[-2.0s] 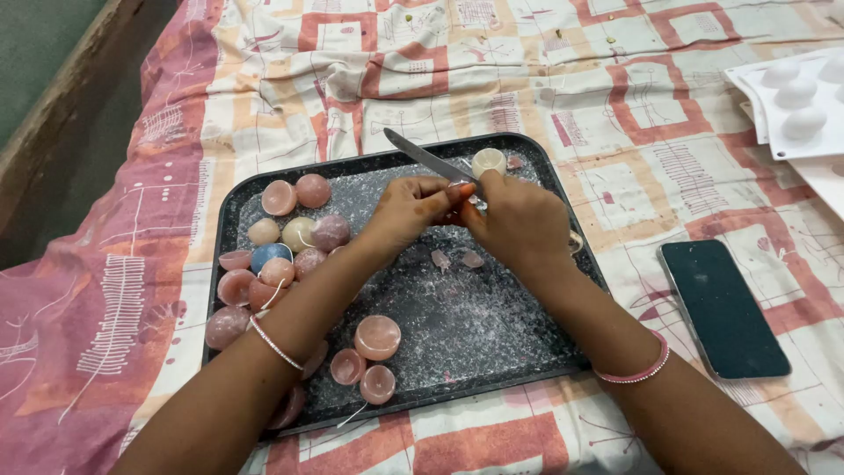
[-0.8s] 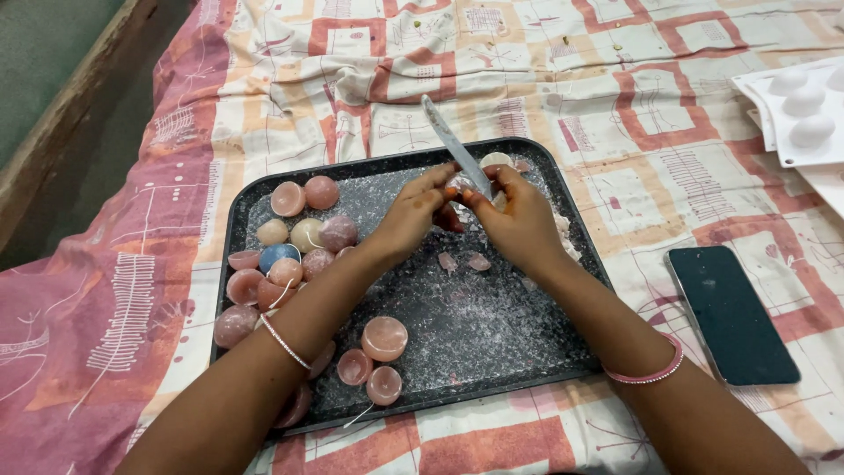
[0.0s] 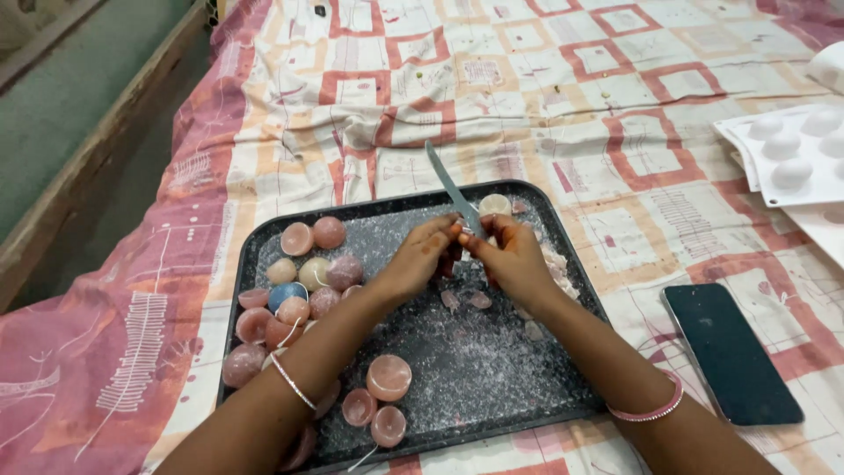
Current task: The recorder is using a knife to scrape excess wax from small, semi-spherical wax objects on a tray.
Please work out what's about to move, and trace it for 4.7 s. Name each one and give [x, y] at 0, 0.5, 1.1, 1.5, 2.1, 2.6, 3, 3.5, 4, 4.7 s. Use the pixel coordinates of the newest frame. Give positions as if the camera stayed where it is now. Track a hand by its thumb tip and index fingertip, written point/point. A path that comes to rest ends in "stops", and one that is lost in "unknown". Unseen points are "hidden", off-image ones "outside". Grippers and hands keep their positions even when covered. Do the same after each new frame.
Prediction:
steel knife with pale handle: [473, 222] [478, 218] [475, 221] [464, 225] [472, 215] [483, 213] [514, 202] [566, 175] [575, 196] [587, 191]
left hand: [455, 228]/[470, 219] [458, 227]/[473, 220] [454, 236]/[475, 225] [454, 234]/[477, 216] [461, 236]/[488, 218] [449, 231]/[477, 215] [439, 201]/[470, 213] [460, 298]/[420, 233] [486, 289]/[470, 239] [376, 247]/[363, 254]
right hand: [464, 238]/[464, 236] [471, 231]/[467, 237] [465, 239]/[463, 244] [469, 245]/[474, 246] [475, 239]/[475, 245] [483, 224]/[478, 247] [509, 201]/[494, 215] [568, 165]/[541, 183] [581, 172]/[549, 199] [598, 166]/[563, 194]

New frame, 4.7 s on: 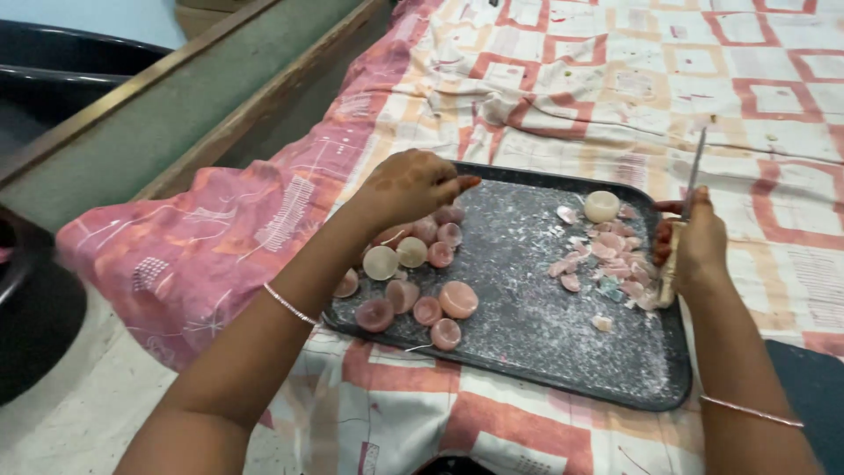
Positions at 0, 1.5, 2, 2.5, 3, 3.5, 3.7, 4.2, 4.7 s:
steel knife with pale handle: [686, 211] [669, 207] [661, 203] [663, 200] [665, 203] [665, 207] [663, 207] [657, 226] [541, 230]
dusty pink wax hemisphere: [401, 294] hidden hidden hidden [391, 285] [510, 245] [489, 248] [495, 243] [506, 237]
small pink wax cup: [427, 310] [437, 288] [435, 295] [420, 274] [413, 278] stops
left hand: [464, 190]/[451, 195] [430, 303]/[430, 288] [429, 312]/[434, 290] [413, 281]/[424, 252] [394, 295]/[411, 255] [518, 255]/[543, 233] [490, 267]/[523, 240] [492, 259]/[516, 221] [491, 239]/[499, 198]
right hand: [706, 188]/[658, 208] [686, 185]/[652, 205] [667, 185]/[646, 204] [667, 183]/[644, 201] [664, 186]/[642, 206] [663, 191]/[641, 211] [662, 191]/[641, 210] [652, 194]/[656, 198] [540, 249]/[538, 209]

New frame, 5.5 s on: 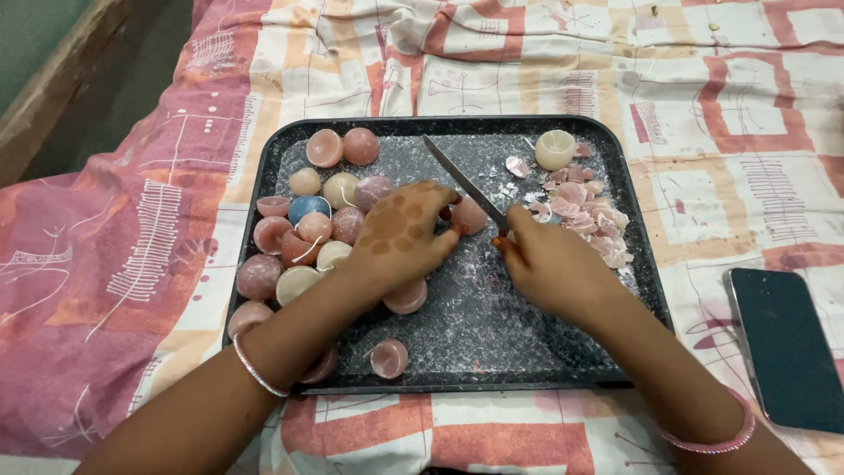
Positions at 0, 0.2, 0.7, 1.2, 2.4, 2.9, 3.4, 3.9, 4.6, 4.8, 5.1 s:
steel knife with pale handle: [498, 219] [490, 226] [485, 222] [484, 229] [488, 231] [483, 232] [486, 236] [481, 236] [485, 229] [493, 223] [515, 225]
dusty pink wax hemisphere: [468, 215] [471, 233] stops
left hand: [456, 232]/[454, 202] [477, 205]/[458, 189] [528, 145]/[464, 142] [538, 149]/[466, 150] [539, 141]/[479, 143] [540, 147]/[480, 127] [535, 151]/[481, 131] [534, 151]/[483, 127] [533, 144]/[485, 131] [522, 116]/[487, 104] [480, 172]/[466, 169]
right hand: [501, 241]/[514, 236] [495, 251]/[510, 244] [502, 256]/[513, 250] [498, 260]/[511, 258] [484, 250]/[507, 289] [480, 252]/[497, 276] [487, 278]/[504, 282] [487, 278]/[501, 279] [499, 270]/[498, 264] [499, 267]/[499, 268] [509, 263]/[510, 260]

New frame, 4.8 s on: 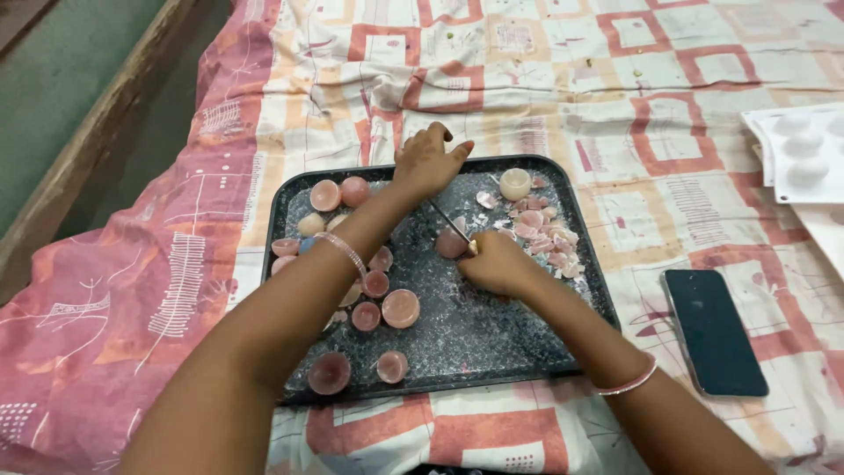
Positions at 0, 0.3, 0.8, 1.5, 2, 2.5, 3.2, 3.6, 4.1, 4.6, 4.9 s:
steel knife with pale handle: [460, 234] [476, 233] [500, 203] [489, 213] [493, 201] [495, 199] [478, 198] [481, 196] [488, 209] [483, 210] [475, 212]
dusty pink wax hemisphere: [451, 243] [451, 243] [458, 235] stops
pale pink wax fragment: [459, 224] hidden hidden hidden [474, 213] [475, 212] [465, 204] [466, 201] [470, 211] [471, 219] [471, 227]
left hand: [473, 149]/[447, 142] [443, 194]/[433, 193] [464, 254]/[451, 221] [463, 248]/[452, 221] [462, 221]/[464, 205] [466, 214]/[460, 208] [458, 208]/[466, 197] [454, 197]/[464, 195] [456, 204]/[466, 205] [458, 209]/[468, 214] [459, 213]/[467, 220]
right hand: [467, 267]/[468, 269] [475, 263]/[475, 261] [478, 223]/[482, 221] [476, 226]/[474, 226] [487, 210]/[480, 218] [480, 212]/[477, 208] [485, 203]/[489, 202] [487, 200]/[477, 193] [456, 227]/[486, 219] [455, 237]/[492, 232] [455, 242]/[486, 231]

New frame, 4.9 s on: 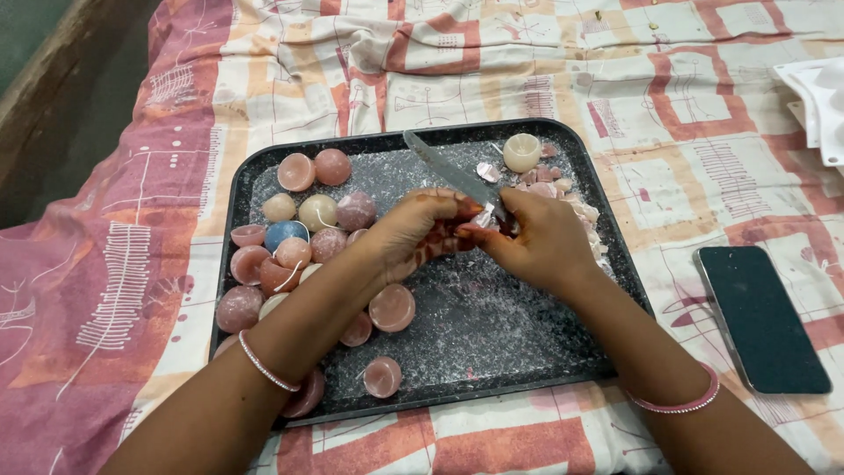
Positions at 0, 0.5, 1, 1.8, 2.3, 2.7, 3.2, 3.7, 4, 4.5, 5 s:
steel knife with pale handle: [491, 199] [485, 193] [484, 202] [484, 195] [494, 184] [525, 187] [513, 192] [513, 203] [569, 168] [510, 187] [517, 185]
dusty pink wax hemisphere: [474, 223] [474, 223] [474, 223] [474, 223] [474, 223] [473, 223] [476, 220] [466, 205] [471, 212] [476, 206] [478, 224]
left hand: [469, 201]/[478, 208] [467, 200]/[475, 204] [465, 205]/[479, 213] [469, 208]/[479, 207] [464, 194]/[477, 197] [471, 252]/[472, 200] [481, 238]/[471, 189] [473, 217]/[443, 186] [467, 233]/[458, 184] [477, 234]/[473, 166] [475, 248]/[489, 199]
right hand: [467, 237]/[504, 222] [476, 220]/[504, 217] [472, 220]/[491, 219] [475, 213]/[495, 222] [488, 195]/[518, 223] [508, 187]/[534, 204] [525, 199]/[524, 194] [500, 232]/[519, 187] [547, 177]/[570, 163] [507, 203]/[515, 180] [510, 196]/[519, 174]

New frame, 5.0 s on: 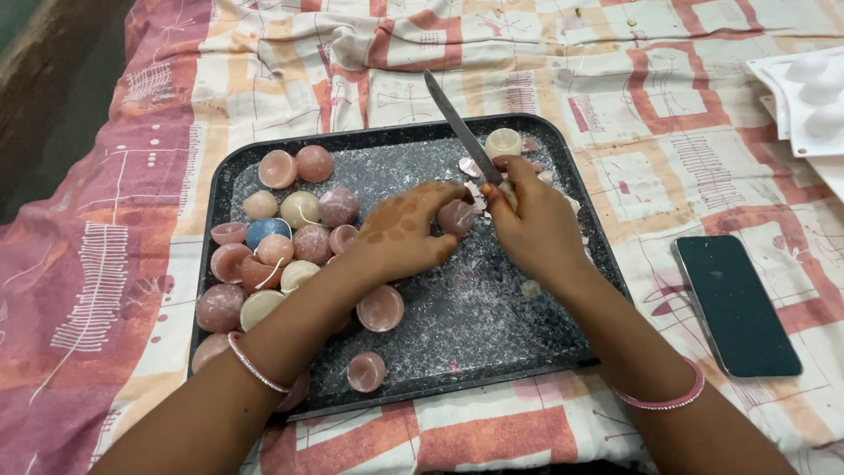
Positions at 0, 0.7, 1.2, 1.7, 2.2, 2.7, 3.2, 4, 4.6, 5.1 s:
steel knife with pale handle: [493, 177] [482, 195] [474, 201] [470, 201] [471, 212] [464, 208] [467, 211] [466, 219] [460, 220] [451, 222]
dusty pink wax hemisphere: [455, 216] [447, 200] [442, 197] [442, 197] [443, 209] stops
left hand: [453, 241]/[466, 192] [442, 219]/[438, 181] [439, 212]/[433, 177] [438, 211]/[433, 178] [442, 133]/[396, 97] [484, 128]/[428, 141] [487, 148]/[431, 148] [454, 126]/[432, 154] stops
right hand: [487, 188]/[495, 167] [485, 215]/[488, 192] [480, 222]/[480, 193] [478, 221]/[478, 191] [475, 232]/[486, 223] [476, 235]/[485, 225] [474, 225]/[495, 230] [472, 232]/[494, 235] [467, 236]/[486, 234] [459, 237]/[477, 237]

